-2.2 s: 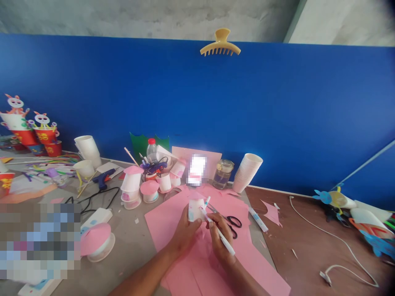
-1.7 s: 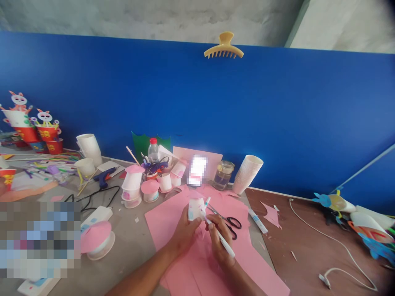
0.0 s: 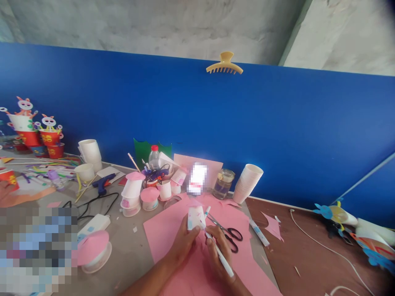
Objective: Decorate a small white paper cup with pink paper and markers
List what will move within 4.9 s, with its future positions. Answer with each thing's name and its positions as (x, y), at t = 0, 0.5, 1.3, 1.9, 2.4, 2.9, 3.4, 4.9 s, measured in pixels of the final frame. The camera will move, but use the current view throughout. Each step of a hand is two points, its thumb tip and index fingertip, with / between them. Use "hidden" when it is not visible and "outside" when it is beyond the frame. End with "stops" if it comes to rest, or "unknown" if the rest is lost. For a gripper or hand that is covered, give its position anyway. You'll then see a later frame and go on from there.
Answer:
white marker pen: (219, 253) (219, 253) (222, 251) (222, 250) (223, 247) stops
right hand: (210, 239)/(207, 232) (211, 238)/(207, 233) (213, 236)/(208, 232) (213, 236)/(208, 233) (215, 234)/(211, 231) stops

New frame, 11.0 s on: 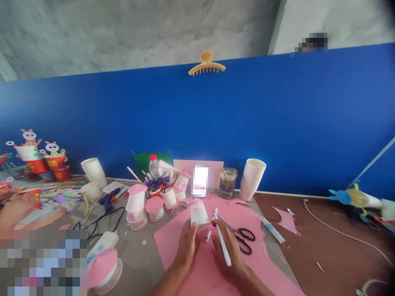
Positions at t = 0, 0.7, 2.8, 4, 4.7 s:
small white paper cup with pink top: (199, 212) (203, 215) (200, 202) stops
white marker pen: (222, 243) (222, 241) (225, 241) (233, 243) (230, 245)
right hand: (214, 238)/(215, 222) (215, 235)/(215, 221) (217, 233)/(217, 220) (225, 232)/(220, 241) (220, 233)/(217, 243)

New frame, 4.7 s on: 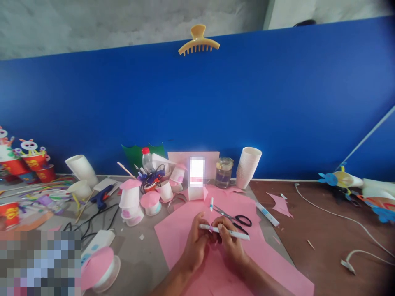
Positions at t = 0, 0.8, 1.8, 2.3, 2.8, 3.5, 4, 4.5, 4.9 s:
small white paper cup with pink top: (197, 193) (197, 193) (197, 193) (197, 193) (198, 194) (191, 187) (193, 197) (194, 196) (191, 194)
white marker pen: (228, 233) (230, 254) (220, 246) (206, 240) (205, 239) (204, 238) (199, 241) stops
left hand: (209, 227)/(207, 215) (202, 223)/(207, 226) (195, 222)/(198, 219) (190, 218)/(191, 212) (188, 199)/(189, 192) (186, 193)/(183, 191) (188, 204)/(182, 203) (189, 205)/(184, 204) (189, 204)/(184, 208)
right hand: (218, 223)/(215, 232) (220, 242)/(211, 248) (210, 236)/(205, 238) (205, 237)/(197, 230) (204, 239)/(196, 231) (204, 239)/(195, 229) (207, 236)/(197, 221) (215, 223)/(208, 218) (213, 224)/(207, 223)

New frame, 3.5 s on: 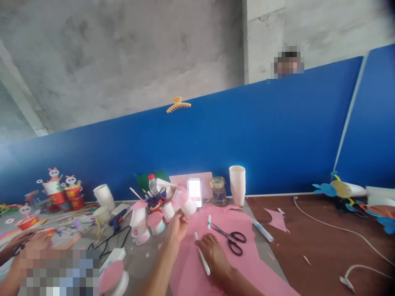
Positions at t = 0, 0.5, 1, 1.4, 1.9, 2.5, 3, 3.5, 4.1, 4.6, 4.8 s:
small white paper cup with pink top: (187, 205) (190, 215) (191, 213) (188, 212) (186, 211) (184, 210) (184, 211) stops
white marker pen: (202, 256) (198, 259) (198, 259) (198, 259) (198, 259) (198, 259) (198, 259) (200, 266) (205, 246) (202, 247) (204, 244)
left hand: (184, 211)/(182, 209) (186, 221)/(182, 221) (189, 223)/(184, 223) (188, 222)/(184, 226) (187, 223)/(184, 224) (184, 220)/(182, 217) (183, 219)/(185, 210) (177, 217)/(182, 214) (186, 217)/(193, 214) (187, 217)/(189, 216) (187, 216)/(187, 221)
right hand: (202, 257)/(194, 246) (206, 254)/(196, 239) (210, 239)/(203, 234) (209, 240)/(203, 239) (208, 241)/(203, 241) (207, 242)/(202, 242) (197, 260)/(190, 258) (201, 262)/(197, 267) (206, 247)/(202, 246) (204, 249)/(199, 246) (204, 248)/(197, 241)

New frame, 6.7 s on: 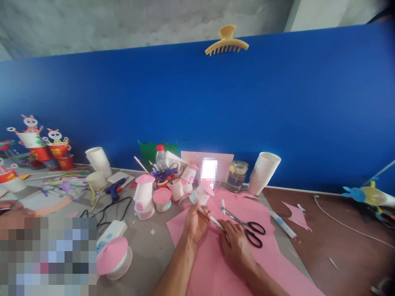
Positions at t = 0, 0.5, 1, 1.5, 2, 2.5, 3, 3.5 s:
small white paper cup with pink top: (201, 194) (202, 195) (209, 197) (202, 195) (203, 194) (207, 195) (209, 197) (210, 199)
white marker pen: (217, 223) (217, 226) (216, 229) (224, 222) (226, 225) (225, 225) (227, 218) (217, 231)
left hand: (202, 199)/(199, 204) (202, 201)/(196, 208) (206, 201)/(203, 209) (200, 199)/(200, 201) (204, 201)/(202, 201) (207, 202)/(205, 202) (210, 203)/(209, 201) (207, 201)/(202, 211)
right hand: (222, 229)/(216, 222) (221, 229)/(218, 231) (218, 230)/(215, 235) (227, 229)/(222, 223) (228, 227)/(223, 226) (227, 226)/(225, 230) (227, 222)/(224, 218) (218, 233)/(217, 240)

